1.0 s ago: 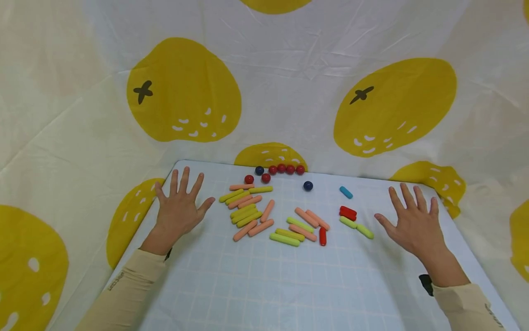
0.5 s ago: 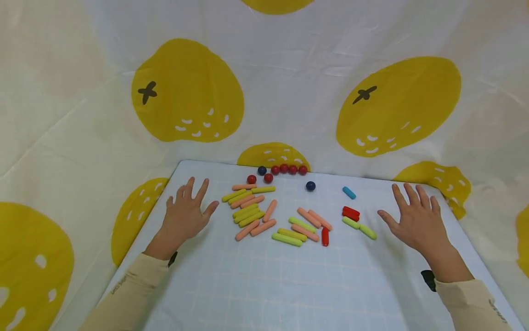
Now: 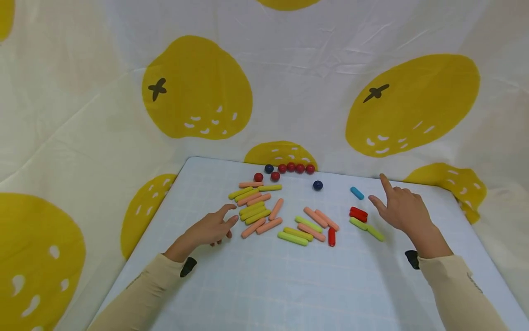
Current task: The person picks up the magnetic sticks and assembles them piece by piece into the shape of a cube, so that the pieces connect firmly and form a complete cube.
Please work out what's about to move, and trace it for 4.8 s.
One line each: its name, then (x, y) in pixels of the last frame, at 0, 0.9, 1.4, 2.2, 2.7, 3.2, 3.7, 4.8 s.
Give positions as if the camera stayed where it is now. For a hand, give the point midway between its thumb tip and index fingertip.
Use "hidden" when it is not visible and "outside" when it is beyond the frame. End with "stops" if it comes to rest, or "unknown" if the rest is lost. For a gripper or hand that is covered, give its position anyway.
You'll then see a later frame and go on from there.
dark blue magnetic ball: (317, 186) (317, 186) (314, 187) (286, 195) (287, 202) (280, 237) (279, 251) (281, 247)
pink magnetic stick: (253, 228) (253, 228) (256, 226) (267, 222) (277, 221) (279, 263) (278, 277) (277, 273)
left hand: (235, 215) (247, 235) (252, 234) (262, 232) (274, 236) (280, 269) (274, 253) (284, 252)
right hand: (377, 188) (325, 182) (315, 187) (284, 195) (283, 202) (275, 238) (274, 252) (342, 228)

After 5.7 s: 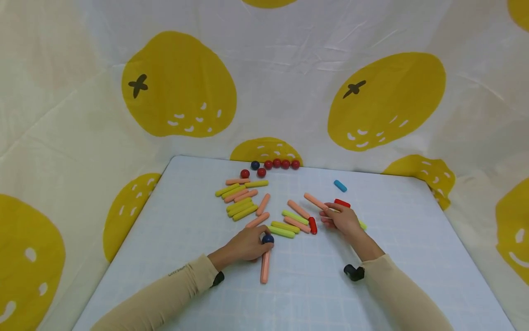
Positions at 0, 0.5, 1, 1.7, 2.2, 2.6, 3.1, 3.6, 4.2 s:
dark blue magnetic ball: (268, 240) (267, 240) (266, 238) (269, 234) (273, 231) (274, 221) (273, 222) (271, 226) (271, 229)
pink magnetic stick: (265, 266) (265, 266) (265, 266) (259, 260) (268, 257) (270, 246) (270, 246) (267, 252) (267, 255)
pink magnetic stick: (317, 201) (298, 237) (288, 244) (286, 241) (288, 235) (289, 223) (290, 225) stops
left hand: (272, 244) (271, 244) (271, 242) (274, 241) (279, 235) (280, 226) (280, 227) (278, 233) (279, 237)
right hand: (324, 209) (308, 238) (298, 244) (292, 243) (291, 238) (292, 227) (316, 193) (311, 172) (299, 168)

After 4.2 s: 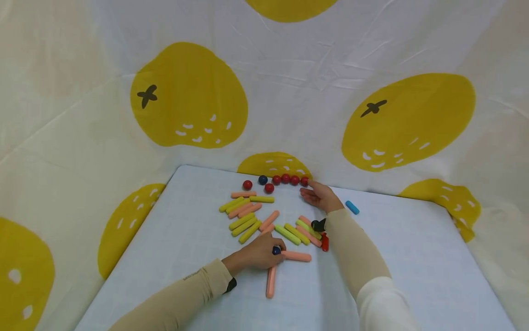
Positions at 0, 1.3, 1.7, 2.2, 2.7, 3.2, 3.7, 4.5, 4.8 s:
dark blue magnetic ball: (277, 250) (275, 253) (274, 253) (275, 277) (276, 317) (273, 323) (269, 325) (267, 314) (267, 314)
pink magnetic stick: (271, 279) (274, 279) (275, 280) (283, 309) (301, 327) (298, 330) (296, 330) (294, 320) (294, 320)
pink magnetic stick: (296, 256) (296, 256) (296, 253) (292, 271) (283, 284) (276, 297) (272, 297) (269, 288) (269, 288)
red magnetic ball: (304, 181) (322, 223) (316, 242) (307, 250) (284, 256) (278, 258) (273, 259) (273, 258) (273, 253)
lime green magnetic stick: (288, 234) (288, 234) (288, 234) (288, 234) (288, 234) (288, 234) (288, 234) (291, 237) (298, 247)
left hand: (285, 260) (283, 253) (283, 252) (281, 276) (280, 275) (280, 262) (277, 264) (276, 262) (276, 255)
right hand: (309, 184) (321, 222) (316, 241) (306, 249) (281, 256) (287, 251) (302, 240) (298, 239) (305, 248)

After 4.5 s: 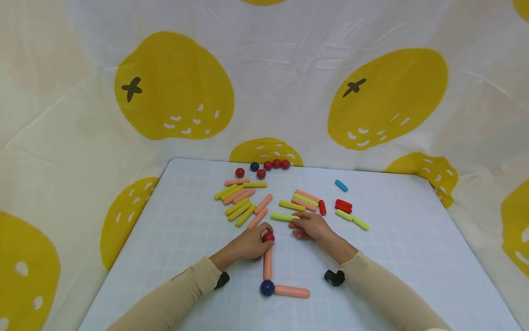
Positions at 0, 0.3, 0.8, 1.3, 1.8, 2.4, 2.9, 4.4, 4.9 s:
lime green magnetic stick: (284, 217) (292, 226) (288, 229) (290, 230) (289, 232) (282, 232) (280, 234) (281, 231) (280, 229)
red magnetic ball: (285, 165) (285, 165) (285, 165) (285, 165) (285, 165) (285, 165) (285, 165) (295, 174) (303, 216)
right hand: (292, 220) (299, 228) (295, 231) (296, 232) (297, 234) (311, 187) (300, 172) (296, 175) (301, 216)

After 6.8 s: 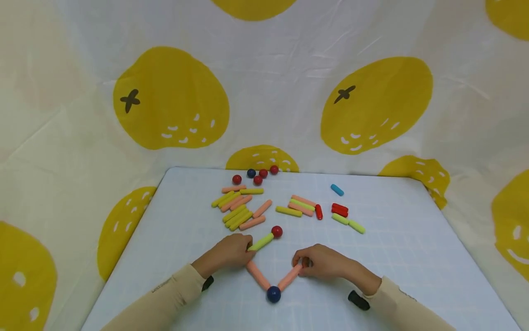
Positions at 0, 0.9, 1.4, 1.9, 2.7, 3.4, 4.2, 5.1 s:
dark blue magnetic ball: (274, 294) (297, 281) stops
pink magnetic stick: (290, 277) (295, 259) stops
pink magnetic stick: (258, 275) (273, 283) stops
lime green magnetic stick: (261, 243) (248, 264) stops
red magnetic ball: (277, 232) (252, 240) stops
yellow magnetic stick: (288, 211) (288, 211) (288, 211) (282, 219) (271, 232) stops
left hand: (251, 257) (248, 245) (258, 239) (256, 236) (256, 236) (263, 238) stops
right hand: (296, 274) (302, 227) (298, 212) (291, 219) (281, 231) (281, 235) (301, 190) (279, 176)

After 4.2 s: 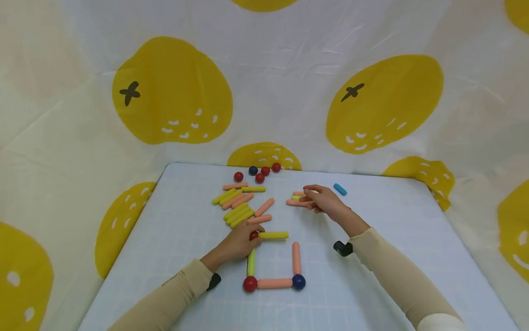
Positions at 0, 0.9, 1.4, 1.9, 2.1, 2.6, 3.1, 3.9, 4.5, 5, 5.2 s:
red magnetic ball: (276, 167) (276, 167) (276, 168) (278, 169) (282, 173) (295, 220) (294, 230) stops
right hand: (304, 190) (282, 174) (274, 169) (276, 169) (281, 175) (293, 221) (292, 232) (296, 255) (295, 256) (297, 255) (299, 255)

